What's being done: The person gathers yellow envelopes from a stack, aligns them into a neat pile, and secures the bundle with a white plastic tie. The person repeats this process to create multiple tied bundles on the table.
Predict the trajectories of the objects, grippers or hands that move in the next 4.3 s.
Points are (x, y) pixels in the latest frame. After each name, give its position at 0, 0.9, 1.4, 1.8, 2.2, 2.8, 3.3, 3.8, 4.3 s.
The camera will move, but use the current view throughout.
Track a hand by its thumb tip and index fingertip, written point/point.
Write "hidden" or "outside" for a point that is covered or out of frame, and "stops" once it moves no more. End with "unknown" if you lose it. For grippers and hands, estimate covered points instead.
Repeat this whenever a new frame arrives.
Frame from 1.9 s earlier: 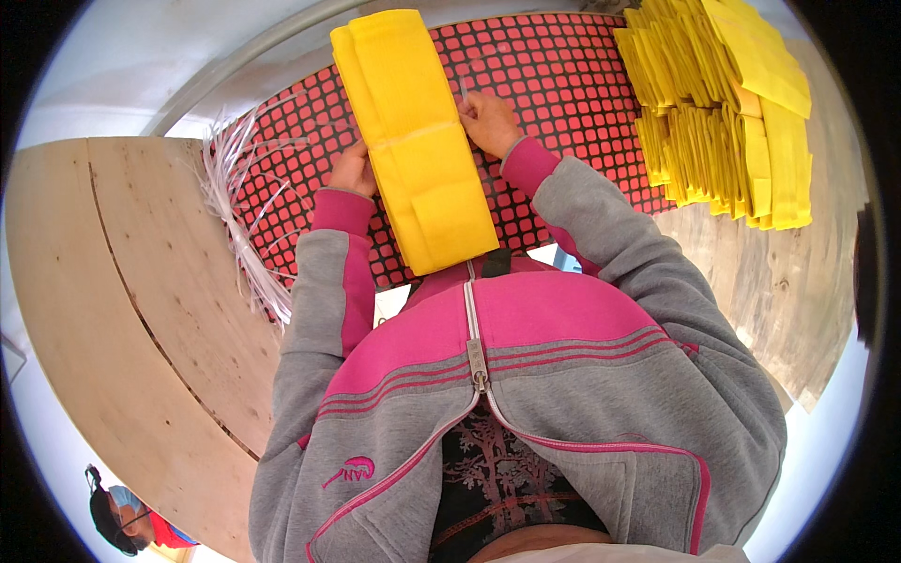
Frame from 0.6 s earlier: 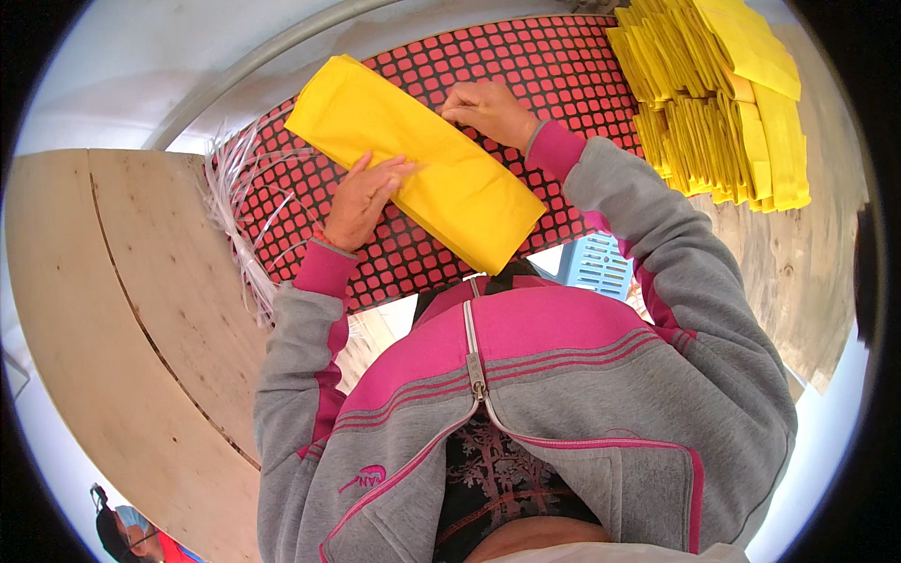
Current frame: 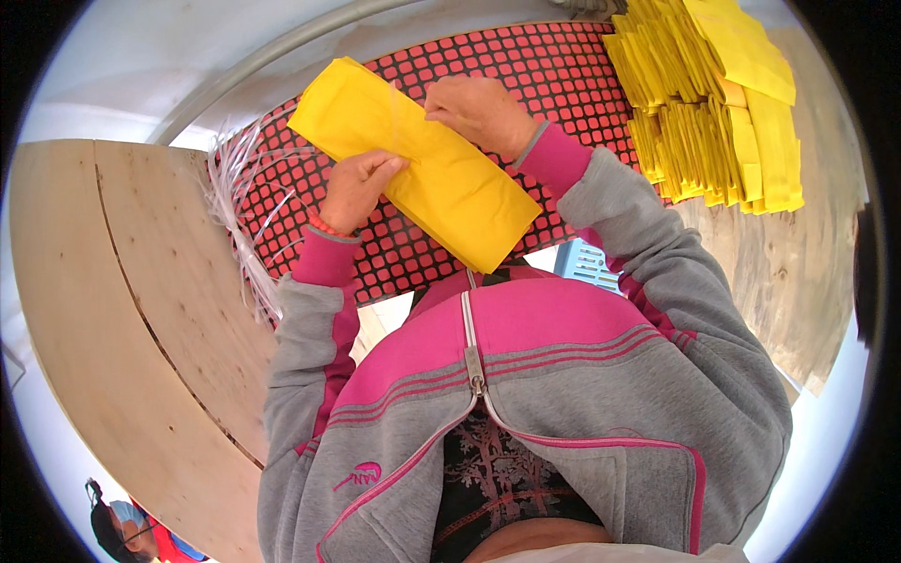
white plastic tie: (400, 129) (419, 142) (405, 148) (421, 134) (414, 133) (415, 142) (424, 137) (414, 131) (405, 131)
left hand: (397, 163)/(402, 165) (420, 140)/(427, 142) (418, 145)/(420, 148) (414, 139)/(423, 143) (411, 136)/(422, 144) (403, 136)/(413, 142) (418, 146)/(413, 146) (408, 144)/(407, 141) (408, 142)/(410, 142)
right hand: (430, 114)/(435, 110) (426, 155)/(427, 150) (412, 153)/(413, 146) (430, 129)/(420, 119) (416, 133)/(418, 122) (425, 152)/(430, 146) (431, 133)/(438, 127) (422, 124)/(420, 122) (407, 130)/(415, 139)

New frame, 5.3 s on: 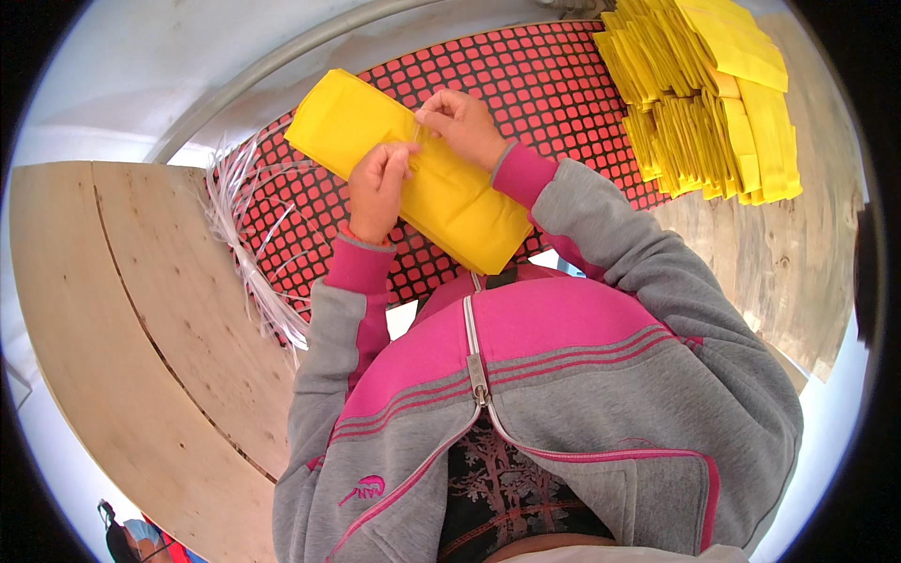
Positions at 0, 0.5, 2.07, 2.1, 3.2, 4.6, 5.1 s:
left hand: (402, 151)/(404, 162) (390, 148)/(397, 165) (419, 145)/(415, 144) (419, 145)/(416, 144) (410, 145)/(410, 146) (415, 152)/(409, 152) (413, 153)/(406, 154)
right hand: (421, 114)/(423, 121) (407, 132)/(413, 134) (416, 128)/(428, 137) (417, 128)/(429, 137) (434, 137)/(435, 135) (427, 143)/(430, 139) (423, 150)/(426, 145)

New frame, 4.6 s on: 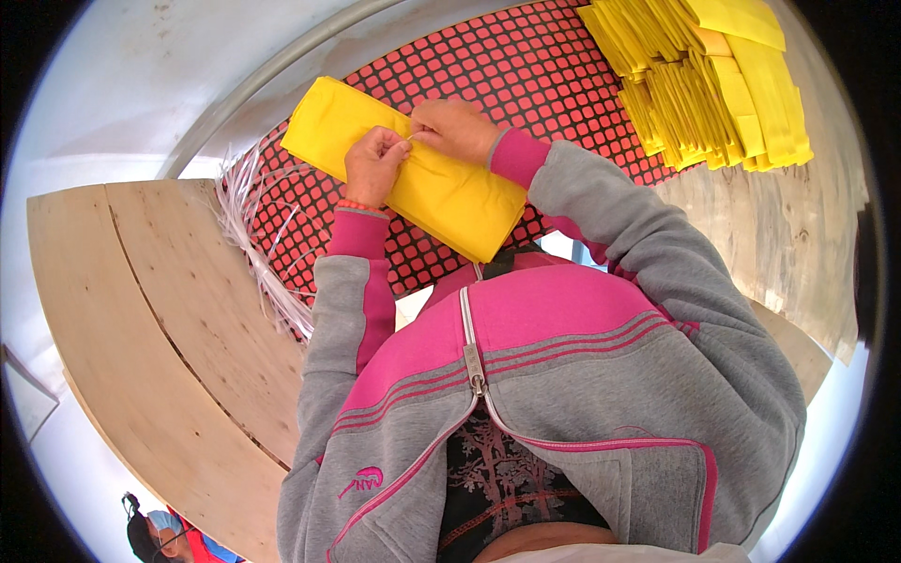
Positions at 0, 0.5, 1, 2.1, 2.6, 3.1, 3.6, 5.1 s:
bundle of yellow envelopes: (404, 162) (403, 162) (403, 162) (404, 162) (403, 163) (401, 162) (401, 160) (458, 127)
left hand: (407, 145)/(402, 145) (406, 146)/(399, 148) (398, 137)/(396, 140) (396, 141)/(389, 140) (390, 158)/(383, 160) (389, 162)/(386, 162) (358, 195)/(356, 198) (421, 170)/(427, 165)
right hand: (418, 135)/(421, 131) (414, 143)/(417, 137) (405, 137)/(401, 132) (407, 134)/(406, 131) (422, 116)/(422, 115) (411, 141)/(406, 133) (426, 120)/(443, 126) (511, 119)/(500, 143)

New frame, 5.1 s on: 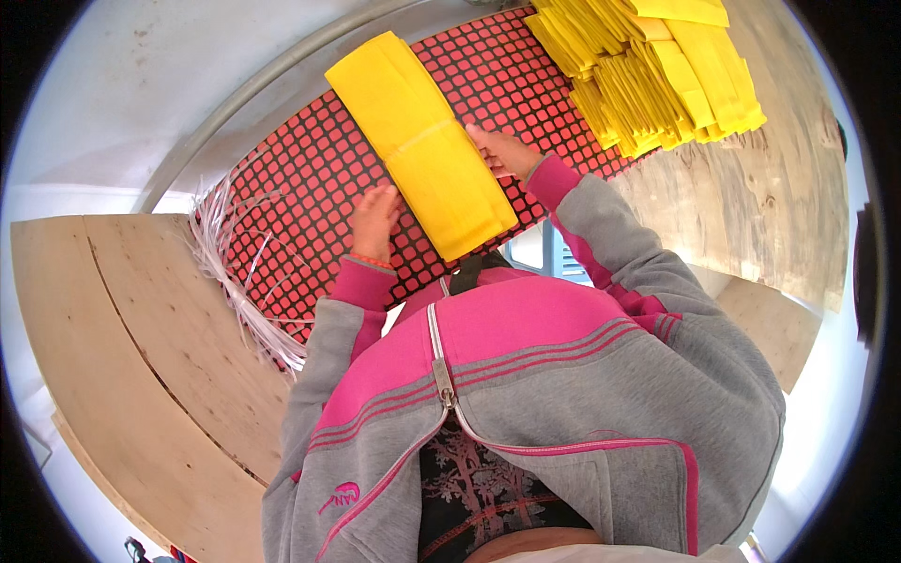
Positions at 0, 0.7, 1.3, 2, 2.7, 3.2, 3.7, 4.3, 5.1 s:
bundle of yellow envelopes: (420, 142) (411, 147) (416, 138) (435, 139) (420, 148) (360, 150) (318, 215) (317, 219) (311, 223)
white plastic tie: (420, 137) (410, 136) (417, 128) (437, 128) (423, 140) (360, 136) (319, 210) (318, 215) (313, 218)
left hand: (388, 187)/(393, 183) (381, 197)/(406, 187) (431, 216)/(417, 198) (442, 212)/(443, 203) (434, 219)/(442, 205) (379, 235)/(371, 211) (334, 289)/(328, 272) (332, 283)/(325, 271) (297, 260)/(308, 264)
right hand: (470, 130)/(461, 155) (467, 154)/(432, 172) (466, 182)/(457, 179) (498, 169)/(470, 177) (479, 184)/(460, 191) (411, 203)/(405, 188) (372, 245)/(369, 242) (472, 195)/(464, 196) (476, 190)/(468, 197)

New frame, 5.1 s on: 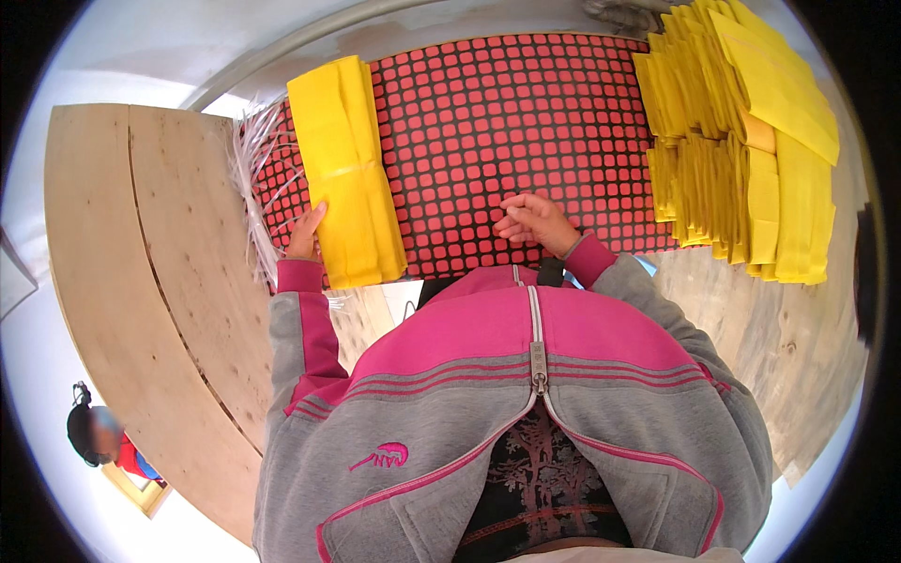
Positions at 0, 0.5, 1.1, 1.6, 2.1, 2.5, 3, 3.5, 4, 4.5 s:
left hand: (319, 204)/(329, 210) (324, 197)/(334, 194) (325, 194)/(338, 196) (330, 194)/(343, 191) (336, 202)/(344, 192) (345, 199)/(349, 189) (352, 196)/(355, 188) (348, 195)/(352, 187) (292, 230)/(294, 229) (286, 202)/(280, 202)
right hand: (512, 206)/(503, 208) (509, 207)/(500, 210) (504, 210)/(498, 211) (511, 200)/(505, 203) (515, 199)/(511, 197) (516, 199)/(515, 195) (519, 197)/(520, 191) (518, 198)/(518, 193) (516, 201)/(513, 199) (518, 198)/(515, 201)

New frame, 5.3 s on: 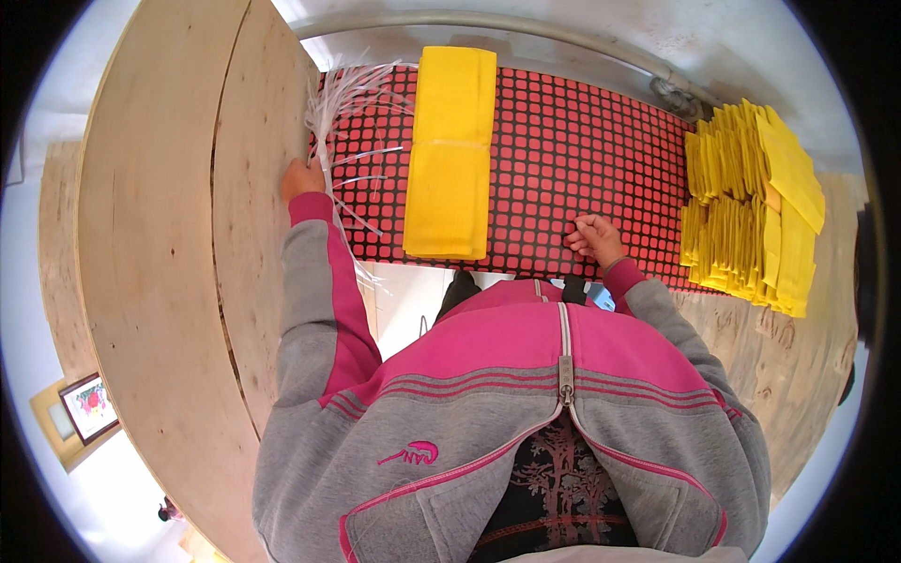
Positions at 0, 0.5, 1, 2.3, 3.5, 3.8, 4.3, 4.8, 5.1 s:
white plastic tie: (313, 158) (290, 154) (522, 218) hidden hidden hidden hidden hidden hidden
yellow envelope: (791, 169) (791, 169) (791, 169) (791, 169) (789, 175) (800, 187) (665, 167) (578, 183) (574, 183)
left hand: (310, 157)/(302, 164) (281, 152)/(284, 154) (524, 243)/(520, 244) (458, 157)/(446, 146) (759, 122)/(754, 119) (753, 162)/(751, 158) (637, 176)/(646, 180) (553, 196)/(558, 193) (541, 198)/(539, 200)
right hand: (580, 220)/(575, 222) (580, 221)/(574, 223) (575, 216)/(570, 210) (811, 273)/(805, 264) (802, 193)/(795, 192) (816, 191)/(810, 182) (682, 147)/(673, 139) (602, 169)/(601, 167) (641, 219)/(642, 205)

